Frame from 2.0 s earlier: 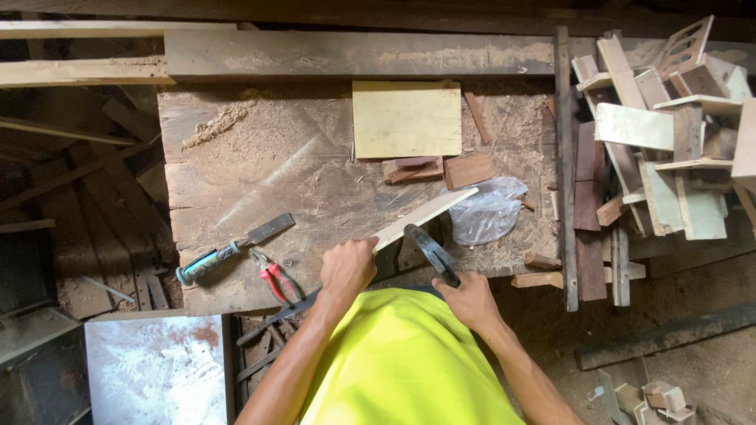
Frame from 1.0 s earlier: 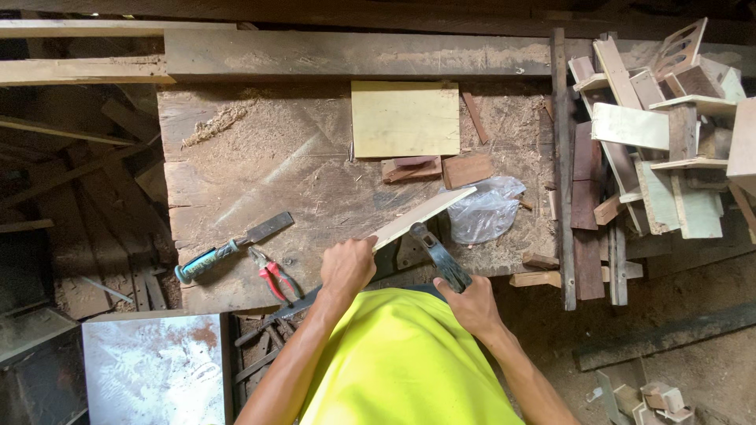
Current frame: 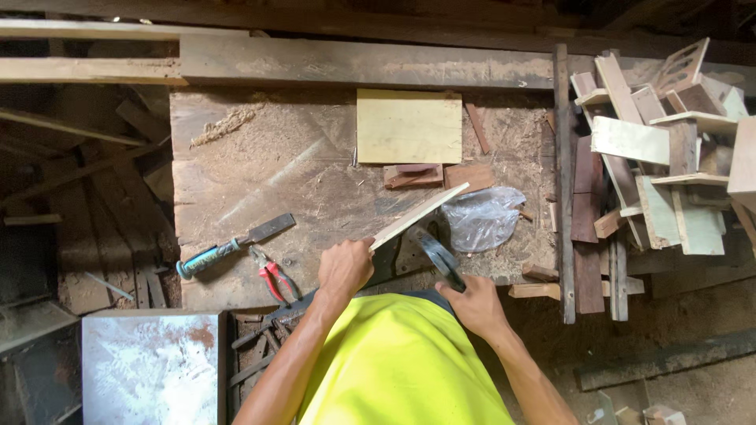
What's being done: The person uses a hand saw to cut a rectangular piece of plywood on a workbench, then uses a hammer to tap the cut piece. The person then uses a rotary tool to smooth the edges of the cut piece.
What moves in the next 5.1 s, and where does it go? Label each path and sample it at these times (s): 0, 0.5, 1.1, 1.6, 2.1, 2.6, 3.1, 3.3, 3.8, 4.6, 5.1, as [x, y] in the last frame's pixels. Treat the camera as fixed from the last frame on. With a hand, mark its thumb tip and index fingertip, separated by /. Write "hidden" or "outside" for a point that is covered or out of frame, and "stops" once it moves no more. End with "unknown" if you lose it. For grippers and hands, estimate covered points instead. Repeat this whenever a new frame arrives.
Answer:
rectangular light brown plywood sheet: [415, 216] [412, 211] [394, 216] [324, 301] [315, 327] [304, 347] [320, 341] [323, 341] [326, 332] [326, 337] [318, 313]
black claw hammer: [439, 259] [442, 261] [467, 240] [481, 234] [488, 264] stops
chisel with teal handle: [237, 243] [237, 243] [237, 243] [237, 243] [237, 243] [237, 243] [259, 272] [257, 266] [273, 258] [267, 284] [296, 301]
red-handled pliers: [273, 274] [273, 274] [273, 274] [273, 274] [273, 274] [273, 274] [273, 274] [293, 294] [328, 267] [297, 340] [297, 340]
left hand: [365, 253]/[371, 240] [370, 251]/[370, 243] [373, 274]/[366, 265] [367, 346]/[351, 335] [356, 355]/[344, 346] [276, 365]/[278, 352] [294, 364]/[291, 358] [297, 367]/[295, 360] [301, 352]/[314, 354] [297, 362]/[296, 355] [286, 330]/[294, 331]
right hand: [440, 282]/[450, 290] [446, 289]/[460, 294] [470, 252]/[476, 250] [473, 233]/[476, 222] [352, 297]/[348, 284] [323, 313]/[323, 305] [275, 267]/[272, 253] [280, 272]/[275, 246] [302, 239]/[299, 229] [258, 258]/[258, 254] [308, 278]/[306, 274]

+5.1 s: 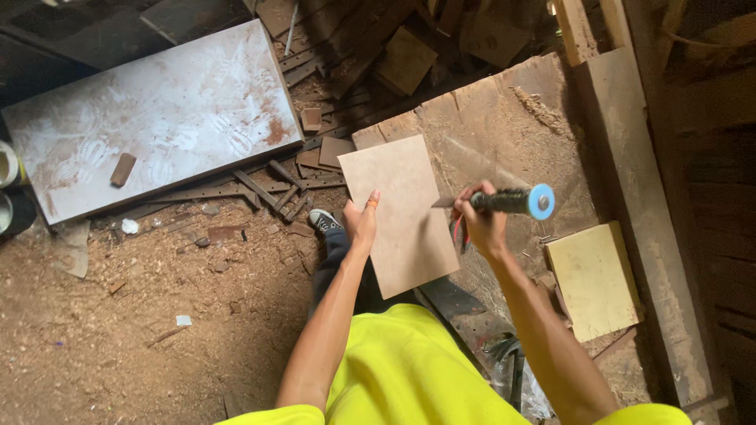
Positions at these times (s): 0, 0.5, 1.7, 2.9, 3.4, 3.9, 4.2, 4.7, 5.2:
rectangular light brown plywood sheet: [399, 216] [392, 192] [444, 213] [345, 198] [358, 237] [360, 240] [357, 231] [371, 243] [423, 262]
black claw hammer: [517, 375] [517, 375] [517, 375] [517, 375] [517, 375] [517, 375] [522, 358] [531, 330] [531, 352]
chisel with teal handle: [487, 202] [496, 231] [498, 177] [521, 161] stops
left hand: [376, 190]/[368, 197] [372, 173]/[358, 176] [406, 201]/[401, 202] [238, 236]/[242, 225] [280, 226]/[278, 224] [287, 237]/[290, 230] [285, 229]/[287, 225] [301, 235]/[288, 240] [363, 231]/[367, 231]
right hand: [459, 200]/[466, 196] [463, 229]/[471, 226] [498, 193]/[507, 179] [422, 202]/[416, 199] [428, 187]/[419, 191] [443, 213]/[437, 210] [471, 246]/[470, 243] [490, 308]/[492, 296] [495, 313]/[498, 299]

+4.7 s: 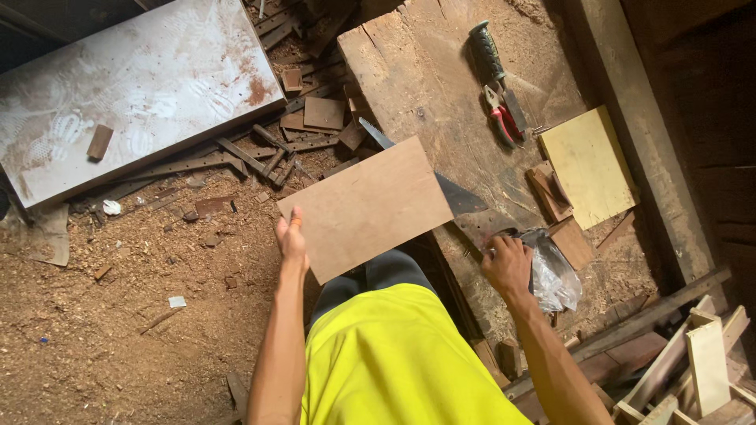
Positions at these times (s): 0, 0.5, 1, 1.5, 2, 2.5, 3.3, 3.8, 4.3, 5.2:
rectangular light brown plywood sheet: [366, 209] [419, 221] [424, 227] [381, 232] [381, 234] [394, 242] [399, 236] [403, 236] [403, 237] [410, 232]
black claw hammer: [532, 272] [535, 292] [569, 306] stops
hand saw: [452, 198] [452, 198] [452, 198] [472, 247] [380, 219] [341, 255] [303, 247] [314, 238] [309, 233] [286, 258]
left hand: [295, 208]/[283, 216] [356, 196]/[360, 196] [364, 200]/[368, 202] [309, 226]/[315, 220] [316, 241]/[310, 245] [350, 241]/[333, 245] [356, 245]/[343, 249] [361, 245]/[336, 236] [350, 215]/[351, 234] [353, 215]/[356, 232]
right hand: [490, 257]/[491, 246] [495, 261]/[496, 247] [498, 266]/[506, 241] [479, 238]/[488, 244] [449, 218]/[452, 230] [423, 245]/[432, 264] [420, 240]/[432, 260] [432, 239]/[446, 260] [429, 235]/[441, 257] [447, 266]/[462, 290]

